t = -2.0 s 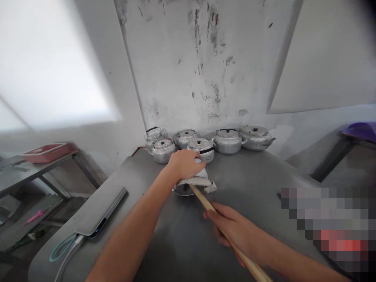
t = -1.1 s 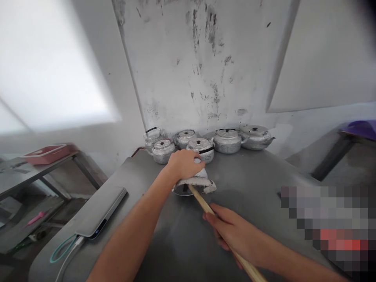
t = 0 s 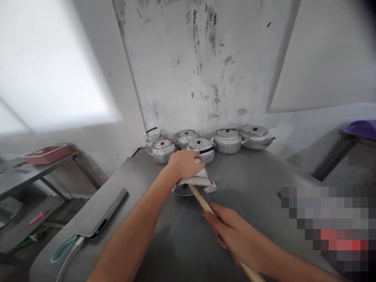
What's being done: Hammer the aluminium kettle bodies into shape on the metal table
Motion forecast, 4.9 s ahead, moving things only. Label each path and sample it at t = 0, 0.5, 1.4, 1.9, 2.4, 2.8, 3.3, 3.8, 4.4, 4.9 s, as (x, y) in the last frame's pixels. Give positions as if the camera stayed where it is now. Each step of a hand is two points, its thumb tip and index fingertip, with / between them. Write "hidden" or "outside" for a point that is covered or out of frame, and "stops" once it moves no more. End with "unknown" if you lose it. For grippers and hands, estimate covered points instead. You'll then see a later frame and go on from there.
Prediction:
wooden-handled hammer: (222, 230) (225, 231) (220, 229) (220, 229) (220, 228) (221, 228) (224, 232) (221, 233) (227, 228) (230, 231)
right hand: (205, 212)/(210, 227) (206, 209)/(209, 222) (203, 214)/(210, 229) (204, 211)/(210, 228) (203, 211)/(210, 227) (204, 211)/(209, 226) (206, 210)/(212, 226) (202, 217)/(196, 217) (203, 220)/(207, 221) (205, 212)/(205, 220)

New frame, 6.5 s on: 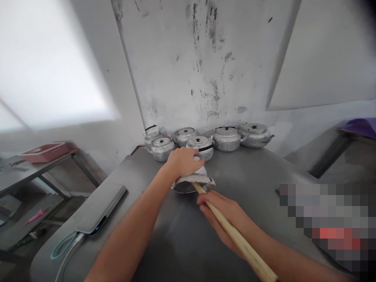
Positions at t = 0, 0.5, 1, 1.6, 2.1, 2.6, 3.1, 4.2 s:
lidless aluminium kettle body: (190, 175) (182, 172) (179, 170) (178, 177) (180, 181) (181, 177) (175, 182) (178, 175)
wooden-handled hammer: (229, 227) (235, 225) (229, 221) (212, 243) (215, 243) (236, 248) (247, 189) (223, 141)
left hand: (203, 161)/(200, 160) (188, 151)/(190, 155) (177, 154)/(183, 155) (186, 149)/(176, 158) (185, 173)/(185, 173) (185, 172)/(180, 176) (185, 174)/(179, 176) (180, 161)/(178, 167)
right hand: (204, 203)/(200, 210) (213, 216)/(210, 226) (204, 213)/(208, 232) (202, 256)/(199, 243) (203, 252)/(197, 242) (202, 249)/(201, 237) (228, 178)/(224, 176) (208, 120)/(212, 127)

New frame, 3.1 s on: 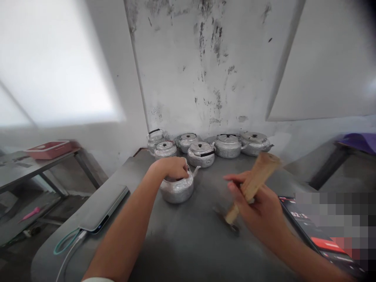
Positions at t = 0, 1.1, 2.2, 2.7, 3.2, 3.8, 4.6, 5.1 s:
lidless aluminium kettle body: (177, 185) (181, 178) (181, 173) (177, 173) (174, 172) (185, 173) (184, 171) (183, 170)
wooden-handled hammer: (247, 194) (225, 148) (218, 155) (220, 159) (226, 159) (230, 161) (230, 156) (225, 157)
left hand: (187, 178)/(181, 179) (184, 165)/(182, 171) (190, 158)/(173, 161) (186, 156)/(177, 162) (183, 159)/(175, 164) (193, 159)/(177, 163) (191, 155)/(174, 159) (187, 154)/(176, 161)
right hand: (230, 183)/(225, 181) (211, 128)/(215, 135) (216, 126)/(213, 133) (211, 136)/(228, 140) (216, 138)/(225, 148) (225, 140)/(240, 148) (228, 137)/(219, 131) (223, 142)/(221, 140)

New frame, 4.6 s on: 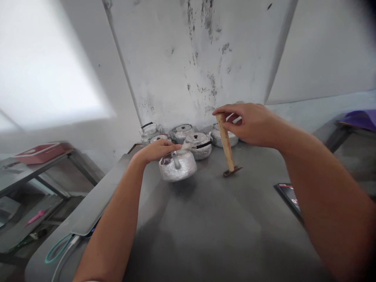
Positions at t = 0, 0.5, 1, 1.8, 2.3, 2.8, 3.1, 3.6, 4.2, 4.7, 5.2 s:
lidless aluminium kettle body: (177, 165) (176, 164) (173, 164) (170, 163) (170, 163) (167, 163) (166, 162) (171, 162) stops
wooden-handled hammer: (226, 144) (220, 146) (223, 143) (232, 150) (231, 150) (241, 139) (244, 142) (228, 146) (229, 157) (224, 155) (217, 149)
left hand: (184, 148)/(166, 153) (180, 146)/(169, 154) (176, 147)/(165, 155) (165, 143)/(154, 151) (171, 143)/(156, 152) (169, 146)/(160, 154) (167, 144)/(161, 152) (182, 146)/(174, 152) (182, 145)/(171, 155) (180, 144)/(170, 155) (180, 145)/(167, 154)
right hand: (223, 124)/(212, 118) (217, 129)/(215, 128) (227, 120)/(220, 122) (214, 128)/(234, 133) (216, 119)/(229, 128) (245, 110)/(256, 117) (244, 121)/(256, 128) (234, 115)/(241, 121) (227, 119)/(235, 128) (224, 115)/(231, 123) (225, 117)/(238, 125)

